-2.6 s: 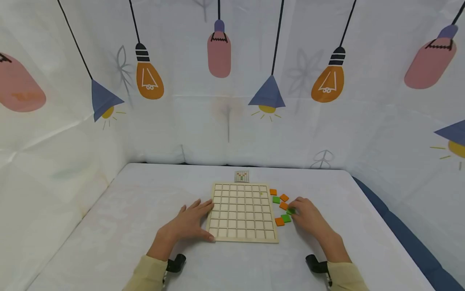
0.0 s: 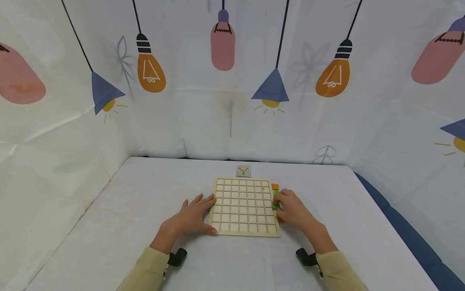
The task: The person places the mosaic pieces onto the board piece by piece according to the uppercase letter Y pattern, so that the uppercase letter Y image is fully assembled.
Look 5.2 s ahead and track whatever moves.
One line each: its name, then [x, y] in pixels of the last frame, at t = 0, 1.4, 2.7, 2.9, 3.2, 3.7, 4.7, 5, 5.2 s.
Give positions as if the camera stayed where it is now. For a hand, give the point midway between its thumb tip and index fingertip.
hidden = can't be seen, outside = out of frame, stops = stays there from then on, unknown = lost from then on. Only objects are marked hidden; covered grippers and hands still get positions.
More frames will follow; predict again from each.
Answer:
green square mosaic tile: [276, 205] [246, 218] stops
right hand: [279, 211] [249, 223] [247, 223] [248, 225] [249, 227] [259, 224] [276, 220] [283, 219] [285, 218]

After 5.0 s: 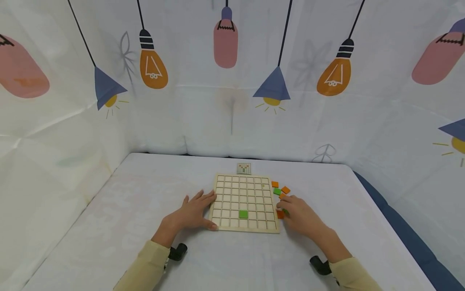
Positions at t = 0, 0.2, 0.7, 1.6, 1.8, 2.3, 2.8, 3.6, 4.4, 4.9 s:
green square mosaic tile: [286, 212] [286, 212] [286, 212] [288, 212] [287, 211] [286, 209] [279, 207] [267, 203] [255, 205] [246, 206]
right hand: [282, 216] [285, 215] [289, 216] [289, 217] [290, 217] [289, 215] [282, 213] [269, 208] [257, 209] [249, 211]

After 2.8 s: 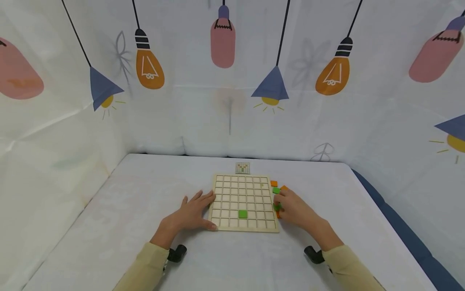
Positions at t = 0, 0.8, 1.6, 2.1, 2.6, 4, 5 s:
green square mosaic tile: [278, 207] [267, 203] [254, 205] [246, 206] [242, 207] stops
right hand: [281, 213] [268, 208] [256, 208] [248, 211] [244, 210] [246, 211] [259, 206]

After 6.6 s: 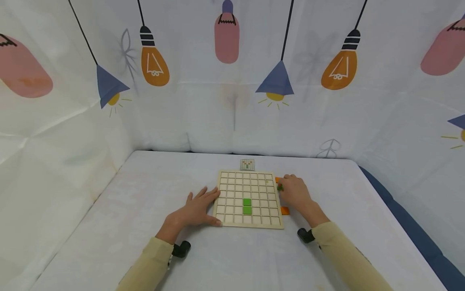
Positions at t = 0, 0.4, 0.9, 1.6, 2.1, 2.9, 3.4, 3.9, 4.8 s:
green square mosaic tile: [280, 188] [281, 188] [279, 188] [269, 191] [262, 195] [250, 196] stops
right hand: [283, 191] [284, 192] [282, 193] [270, 195] [263, 199] [251, 199] [248, 198] [247, 198] [255, 200]

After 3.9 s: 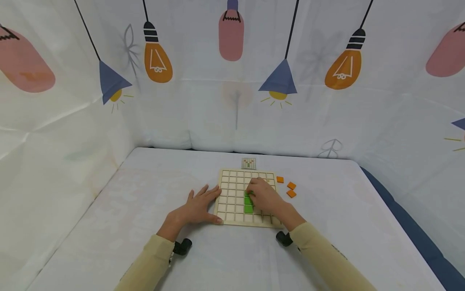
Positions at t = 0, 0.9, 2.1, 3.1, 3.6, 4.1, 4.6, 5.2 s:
orange square mosaic tile: [291, 193] [291, 193] hidden [293, 195] [292, 195] [292, 196] [288, 194] [281, 191]
right hand: [249, 197] [256, 199] [283, 199] [293, 200] [293, 201] [294, 200] [289, 199] [281, 195]

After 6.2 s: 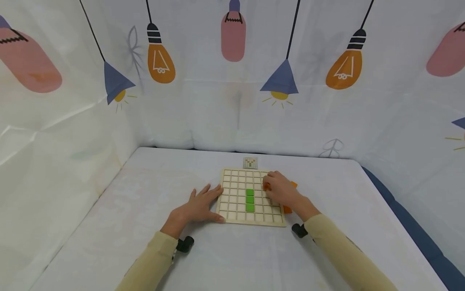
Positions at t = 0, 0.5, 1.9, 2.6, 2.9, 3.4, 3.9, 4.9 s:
orange square mosaic tile: [267, 187] [259, 185] [242, 184] stops
right hand: [267, 191] [259, 189] [243, 188] [244, 187] [244, 187] [248, 186] [259, 184] [280, 183]

